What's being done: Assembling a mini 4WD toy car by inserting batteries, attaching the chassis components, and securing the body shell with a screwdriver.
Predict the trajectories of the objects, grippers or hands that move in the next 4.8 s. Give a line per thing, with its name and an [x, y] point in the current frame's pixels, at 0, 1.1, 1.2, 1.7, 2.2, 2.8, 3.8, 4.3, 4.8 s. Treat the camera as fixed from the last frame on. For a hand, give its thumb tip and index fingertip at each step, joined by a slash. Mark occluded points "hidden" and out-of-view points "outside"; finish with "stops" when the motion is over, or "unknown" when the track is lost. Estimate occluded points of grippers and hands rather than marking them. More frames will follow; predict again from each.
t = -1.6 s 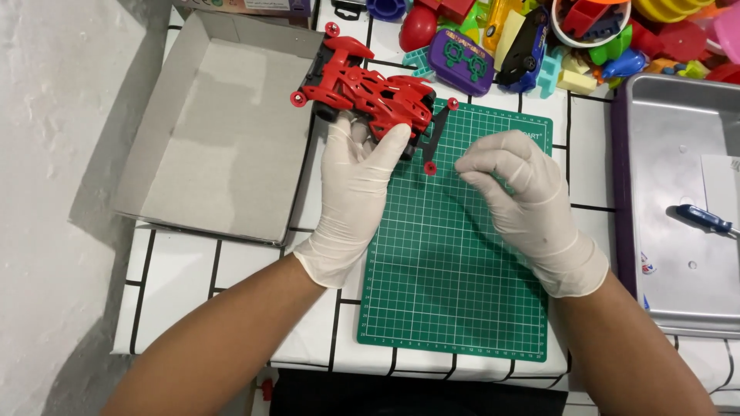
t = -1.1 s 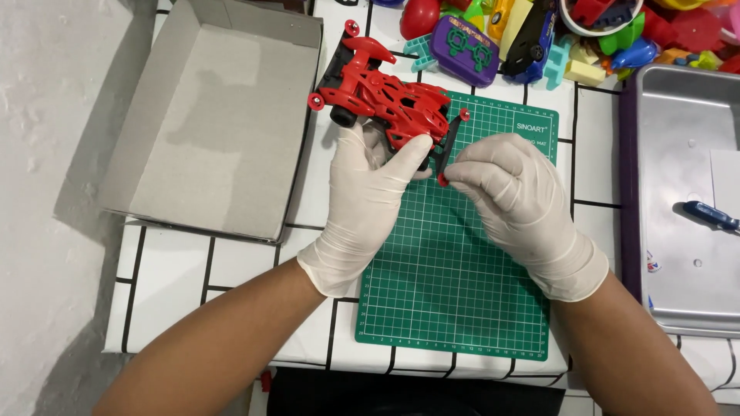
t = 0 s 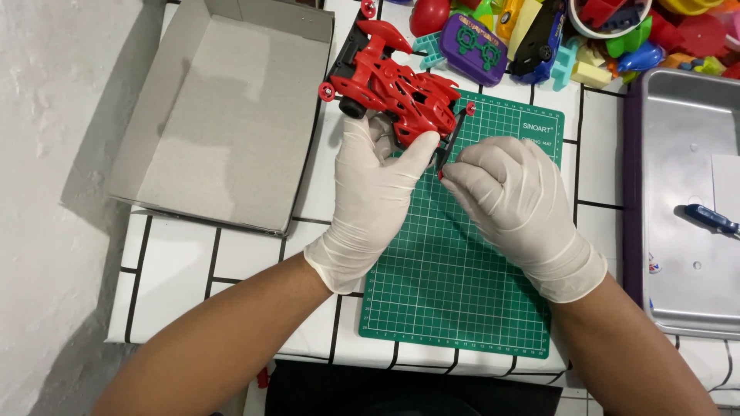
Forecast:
red mini 4WD toy car: [395, 90] [398, 91] [399, 91] [404, 91] [427, 102] [488, 144] [497, 202] stops
blue-handled screwdriver: [716, 221] [716, 221] [716, 221] [716, 221] [716, 221] [712, 220] [654, 140] [636, 142] [632, 140]
left hand: [433, 132]/[383, 82] [434, 136]/[390, 90] [435, 137]/[392, 91] [437, 138]/[401, 100] [446, 143]/[421, 109] [479, 163]/[481, 138] [506, 223]/[513, 186] stops
right hand: [446, 171]/[451, 170] [447, 176]/[453, 178] [446, 178]/[452, 179] [443, 181]/[452, 183] [493, 207]/[496, 200] [706, 226]/[708, 211] [679, 152]/outside [652, 153]/[711, 131] [645, 151]/[704, 131]

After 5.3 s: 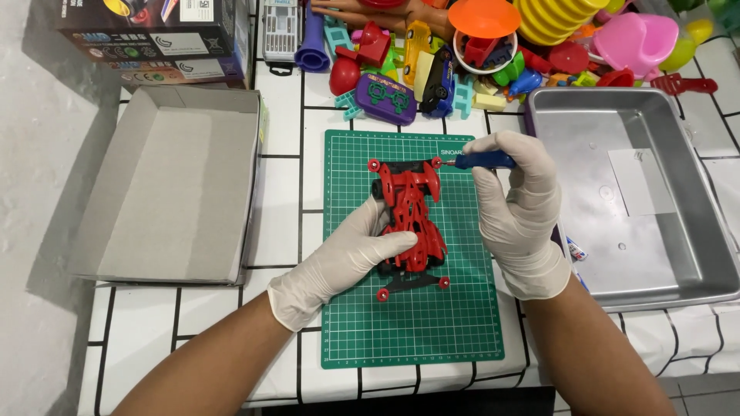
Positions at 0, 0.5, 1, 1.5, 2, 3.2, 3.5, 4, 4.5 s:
red mini 4WD toy car: [409, 222] [418, 233] [427, 246] [428, 247] [427, 247] [427, 249] [427, 249] [362, 173] [362, 172]
blue-handled screwdriver: [480, 161] [485, 175] [452, 180] [450, 178] [449, 176] [444, 177] [451, 170] [487, 179] [455, 186]
left hand: [416, 239]/[416, 191] [429, 249]/[431, 202] [435, 269]/[438, 225] [435, 267]/[438, 227] [439, 265]/[438, 230] [438, 266]/[440, 228] [433, 265]/[443, 226] [368, 179]/[371, 159] [364, 173]/[367, 153]
right hand: [483, 163]/[504, 131] [482, 181]/[516, 147] [460, 186]/[478, 142] [458, 183]/[475, 140] [452, 184]/[467, 142] [433, 178]/[450, 140] [439, 168]/[469, 138] [496, 184]/[534, 134] [462, 192]/[472, 149]

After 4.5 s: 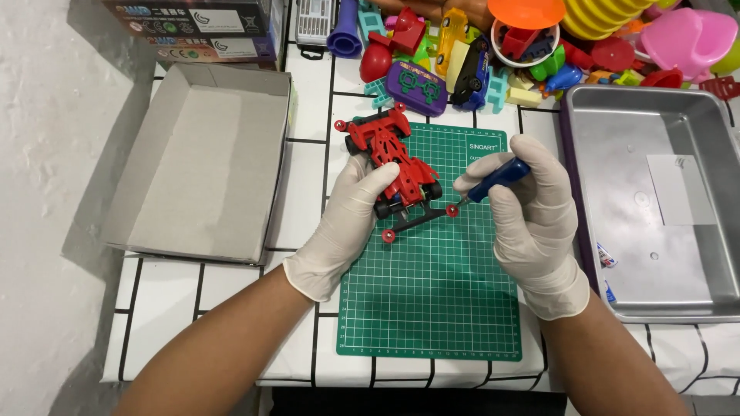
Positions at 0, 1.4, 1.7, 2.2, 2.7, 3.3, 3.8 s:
blue-handled screwdriver: [494, 181] [483, 187] [482, 185] [489, 187] [479, 210] [436, 224] [434, 228]
right hand: [498, 189]/[514, 144] [477, 194]/[484, 153] [459, 198]/[483, 161] [452, 196]/[497, 170] [478, 223]/[496, 171] [437, 239]/[449, 187] [431, 244]/[443, 195]

